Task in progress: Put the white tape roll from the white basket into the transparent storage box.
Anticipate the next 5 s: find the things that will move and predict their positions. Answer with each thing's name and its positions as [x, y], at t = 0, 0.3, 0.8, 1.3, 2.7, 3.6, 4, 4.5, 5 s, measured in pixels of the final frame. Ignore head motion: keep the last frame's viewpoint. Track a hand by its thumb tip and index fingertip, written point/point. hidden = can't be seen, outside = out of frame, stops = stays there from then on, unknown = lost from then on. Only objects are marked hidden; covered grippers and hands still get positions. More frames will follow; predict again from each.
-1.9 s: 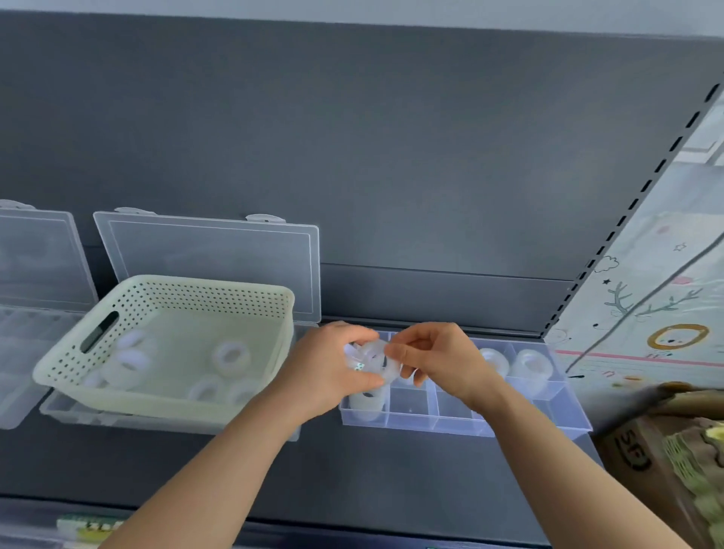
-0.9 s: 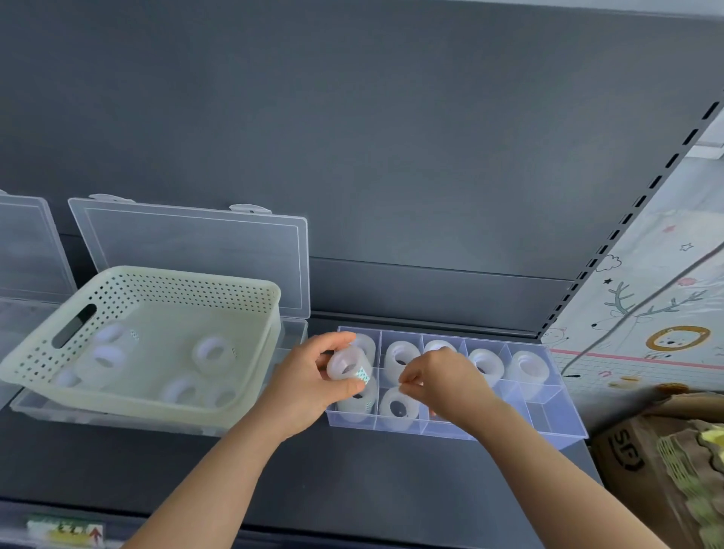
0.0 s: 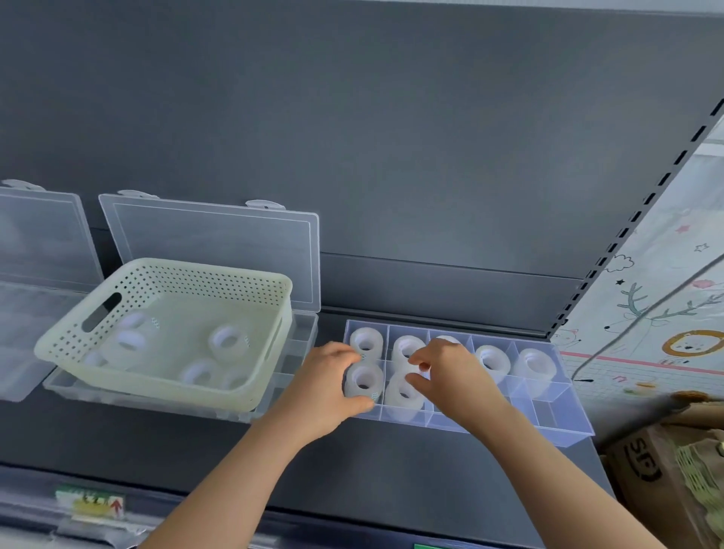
white tape roll: [227, 342] [222, 335] [213, 324] [186, 347] hidden [401, 344] [457, 366] [500, 403] [495, 409]
white tape roll: [199, 375] [199, 375] [199, 375] hidden [451, 401] hidden hidden hidden hidden
white tape roll: [235, 380] [235, 380] [235, 380] hidden [525, 373] [450, 397] [456, 396] stops
left hand: [375, 395]/[364, 349] [297, 331]/[295, 293] [223, 329]/[237, 314] [201, 372]/[200, 362] [464, 381]/[451, 370] [416, 352]/[406, 328] [471, 394]/[465, 329] [453, 376]/[454, 375] [414, 353]/[413, 344]
right hand: [406, 368]/[406, 356] [353, 336]/[350, 324] [236, 328]/[232, 314] [224, 368]/[225, 364] [542, 363]/[531, 370] [462, 373]/[463, 385] [467, 357]/[467, 350] [508, 382]/[503, 376] [448, 355]/[447, 349]

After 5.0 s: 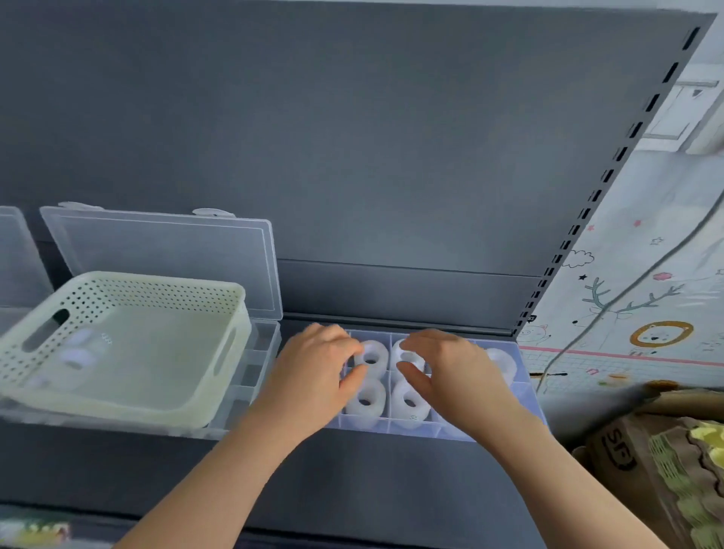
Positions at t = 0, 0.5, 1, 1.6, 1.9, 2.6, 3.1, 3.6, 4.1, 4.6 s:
white tape roll: [71, 366] [71, 366] [71, 366] [52, 348] outside [101, 319] [407, 369] hidden hidden hidden
white tape roll: [85, 341] [85, 341] [85, 341] [134, 330] [99, 317] [185, 310] [518, 381] [580, 398] [543, 397] [525, 402]
white tape roll: hidden hidden hidden hidden [58, 335] [161, 313] [477, 369] [536, 389] [509, 413] hidden
left hand: [365, 361]/[365, 351] [57, 343]/[68, 322] [30, 340]/[53, 323] [55, 334]/[66, 327] outside [88, 300]/[98, 298] [404, 350]/[411, 349] [473, 380]/[465, 373] [460, 382]/[458, 363] [453, 387]/[448, 367]
right hand: [400, 360]/[401, 354] [147, 328]/[153, 308] [50, 363]/[74, 335] [113, 347]/[103, 319] [51, 332]/[87, 320] [147, 329]/[175, 299] [470, 387]/[482, 365] [532, 402]/[540, 375] [503, 409]/[507, 373] [498, 403]/[500, 362]

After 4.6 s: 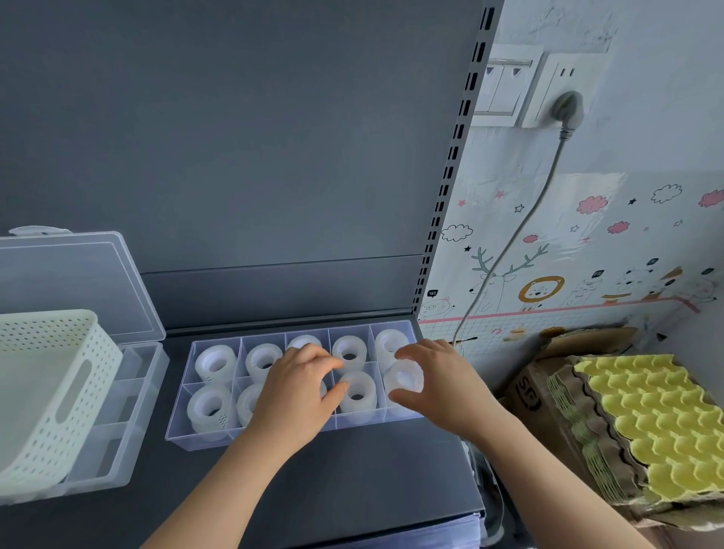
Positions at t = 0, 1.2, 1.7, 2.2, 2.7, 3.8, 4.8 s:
white tape roll: [404, 379] [321, 415] hidden hidden hidden hidden hidden
white perforated basket: [32, 398] [32, 398] outside outside hidden hidden outside
left hand: [348, 376]/[344, 357] outside outside unknown
right hand: [390, 383]/[391, 343] [0, 428]/[56, 390] outside outside unknown

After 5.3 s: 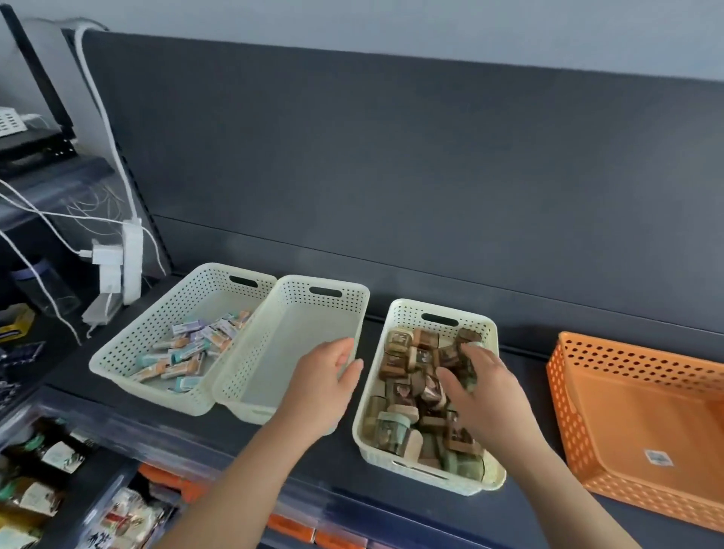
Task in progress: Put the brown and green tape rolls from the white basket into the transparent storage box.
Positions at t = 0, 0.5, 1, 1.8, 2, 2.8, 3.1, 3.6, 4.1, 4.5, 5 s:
white perforated basket of brown and green items: [430, 394] [435, 394] [568, 406] outside outside outside outside outside stops
left hand: [359, 359]/[352, 335] [402, 373]/[387, 346] [501, 367]/[508, 328] outside outside outside outside outside outside outside outside
right hand: [440, 367]/[458, 338] [474, 404]/[468, 395] [675, 454]/[667, 413] unknown

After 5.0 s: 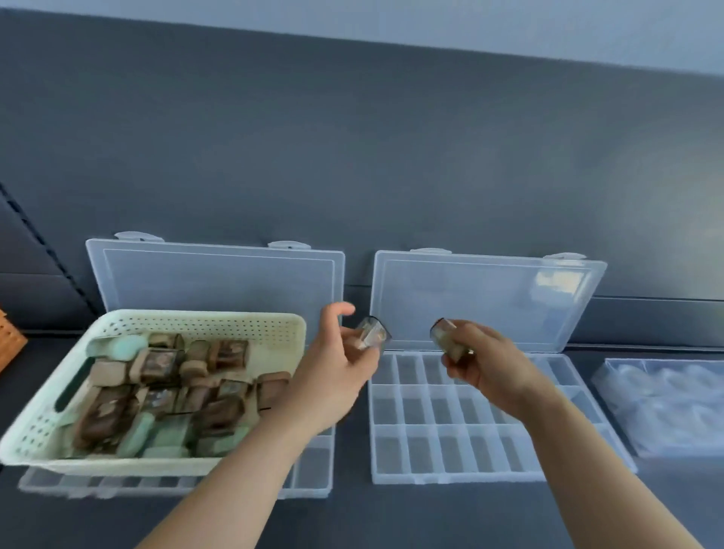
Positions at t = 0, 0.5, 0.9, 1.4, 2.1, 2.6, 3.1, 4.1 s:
brown roll with tan cap: [369, 334] [388, 362] [388, 369] [387, 373] stops
olive roll with beige cap: [449, 338] [445, 352] [429, 363] [415, 374] stops
brown roll with tan cap: [156, 366] [156, 366] [156, 366] [156, 366] [156, 366] [152, 367] [149, 327] [436, 373]
brown roll with brown cap: [228, 354] [228, 354] [228, 354] [228, 354] [228, 354] [231, 351] [249, 336] [485, 358]
left hand: [377, 343]/[361, 306] [403, 366]/[389, 359] [402, 374]/[391, 352] [403, 379]/[390, 356] [180, 373]/[183, 330] [163, 374]/[178, 335] [156, 338]/[161, 303] [456, 388]/[440, 354]
right hand: [448, 333]/[433, 332] [450, 353]/[446, 332] [431, 371]/[427, 342] [414, 387]/[405, 357] [280, 351]/[274, 319] [211, 362]/[218, 343] [230, 314]/[219, 311] [492, 368]/[492, 349]

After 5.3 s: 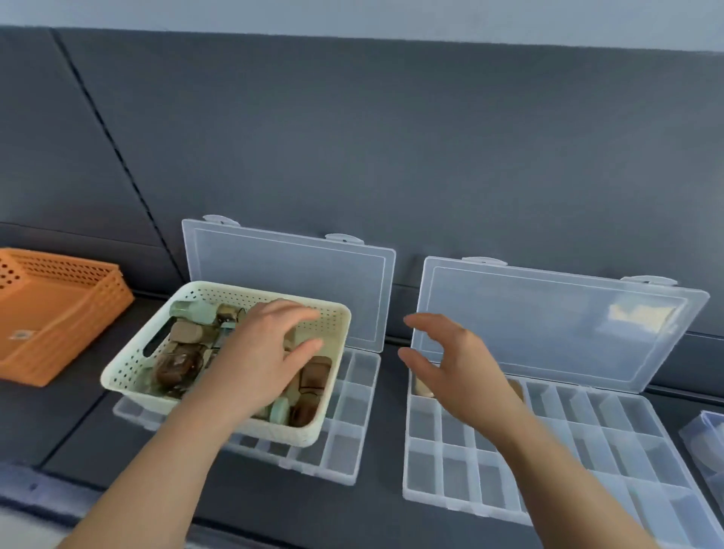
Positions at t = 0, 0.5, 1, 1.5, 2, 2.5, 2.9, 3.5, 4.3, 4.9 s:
green roll with mint cap: [193, 311] [200, 312] [199, 307] [275, 304] [533, 372] [544, 396] stops
brown roll with tan cap: [277, 337] [277, 337] [266, 338] [362, 325] [597, 385] [597, 395] [575, 402] stops
dark brown roll: [268, 374] [268, 374] [268, 374] [268, 374] [268, 374] [268, 374] [268, 374] [268, 374] [235, 359] [241, 327]
brown roll with brown cap: [316, 374] [316, 374] [316, 374] [316, 374] [316, 374] [316, 374] [316, 374] [316, 374] [311, 372] [305, 325]
left hand: [322, 336]/[323, 301] [204, 319]/[211, 289] [202, 316]/[204, 288] [289, 309]/[283, 270] [546, 392]/[535, 355] [571, 418]/[534, 388] [561, 406]/[537, 368] [455, 376]/[444, 344] [238, 356]/[245, 338] [227, 343]/[217, 336]
right hand: [400, 344]/[400, 312] [268, 328]/[283, 317] [250, 337]/[264, 326] [364, 306]/[364, 305] [610, 386]/[599, 369] [608, 392]/[614, 377] [582, 404]/[573, 400] [491, 377]/[484, 344] [300, 374]/[298, 344] [296, 330]/[303, 315]

